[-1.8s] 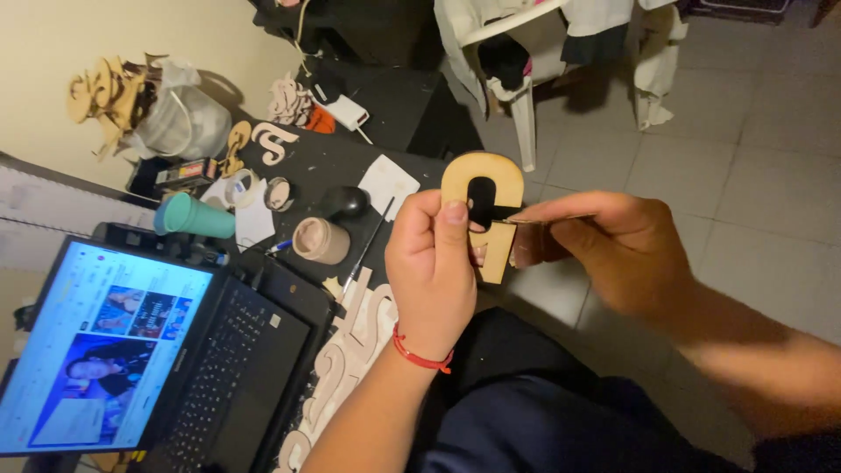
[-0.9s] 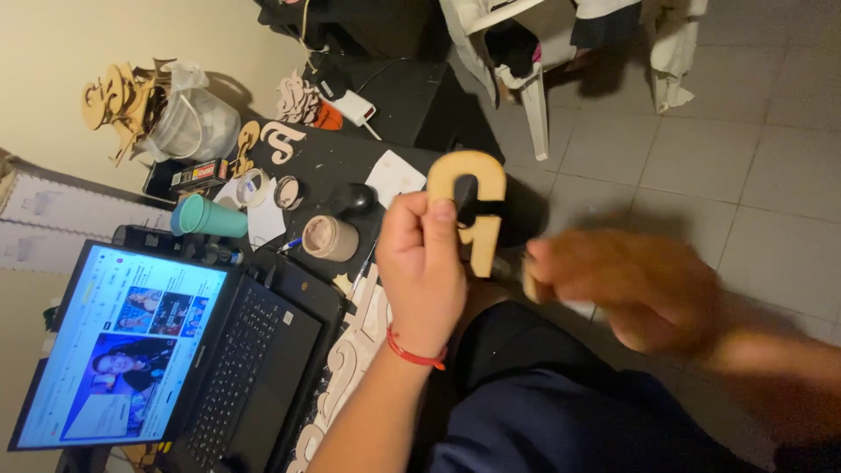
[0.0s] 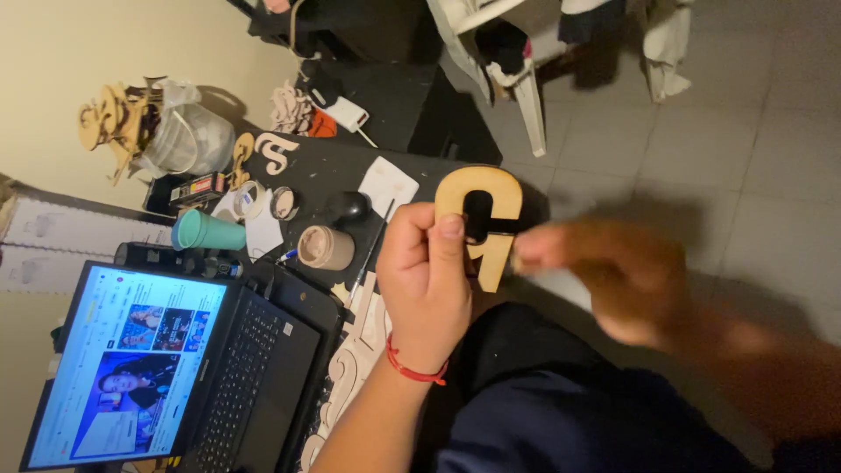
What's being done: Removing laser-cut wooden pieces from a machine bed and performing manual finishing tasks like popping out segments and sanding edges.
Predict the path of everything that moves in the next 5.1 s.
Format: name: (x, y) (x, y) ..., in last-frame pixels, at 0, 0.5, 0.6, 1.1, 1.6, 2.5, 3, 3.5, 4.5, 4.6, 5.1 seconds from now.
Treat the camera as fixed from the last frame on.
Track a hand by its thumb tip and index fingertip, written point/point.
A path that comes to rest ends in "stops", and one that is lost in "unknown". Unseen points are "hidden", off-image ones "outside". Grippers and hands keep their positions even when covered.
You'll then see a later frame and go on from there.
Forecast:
unpainted wooden number 5: (480, 223) (490, 232) (494, 235) (497, 238) (484, 247) (379, 209) (401, 225) (450, 274) outside outside (430, 472)
reddish-brown sandpaper piece: (518, 258) (486, 246) (489, 245) (491, 247) (557, 245) (458, 302) (516, 317) (556, 301) outside outside (483, 471)
left hand: (447, 218)/(454, 228) (458, 226)/(464, 234) (459, 227)/(466, 235) (463, 229)/(475, 242) (446, 247)/(453, 250) (338, 217)/(360, 217) (398, 240)/(379, 254) (415, 321)/(411, 291) outside outside outside
right hand: (557, 263)/(549, 259) (530, 254)/(500, 251) (532, 263)/(500, 249) (531, 267)/(494, 261) (578, 230)/(555, 221) (493, 314)/(468, 315) (485, 250)/(458, 262) (511, 240)/(545, 278) (435, 461)/(462, 466) (430, 454)/(456, 459) (437, 443)/(463, 452)

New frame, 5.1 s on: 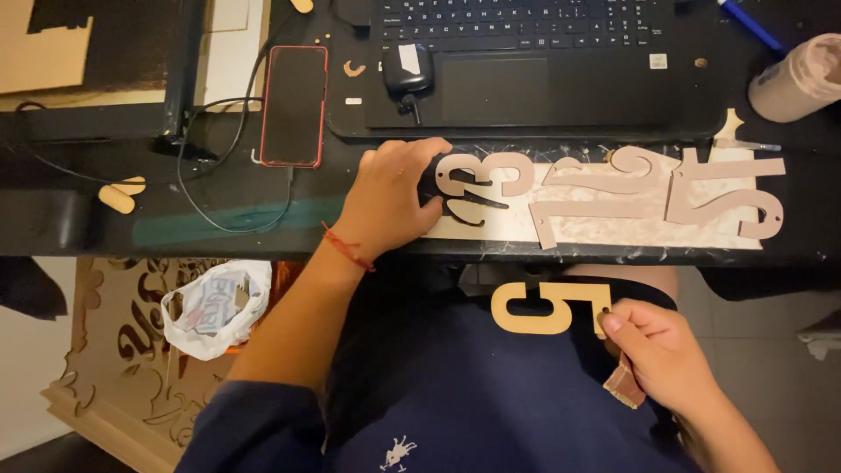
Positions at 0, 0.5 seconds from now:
left hand: (436, 199)/(447, 155) (453, 180)/(449, 138)
right hand: (605, 315)/(620, 350) (599, 307)/(604, 337)

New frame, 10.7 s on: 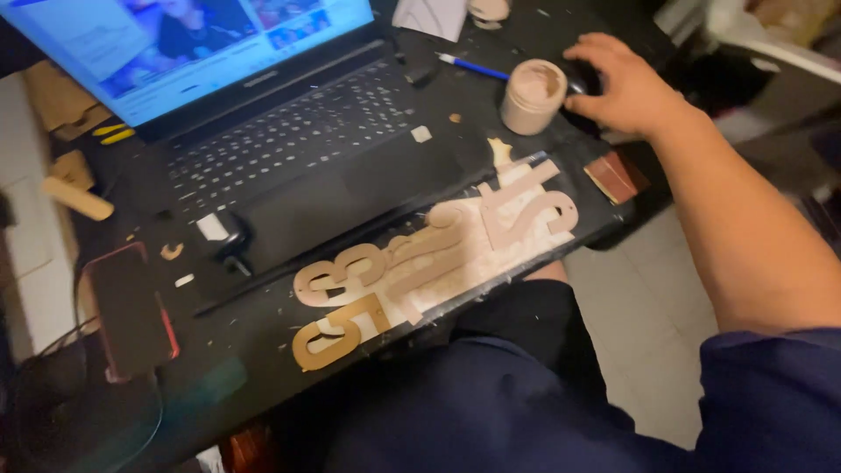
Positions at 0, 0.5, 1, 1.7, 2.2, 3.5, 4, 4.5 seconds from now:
right hand: (572, 104)/(566, 58) (568, 95)/(553, 60) (567, 83)/(559, 59) stops

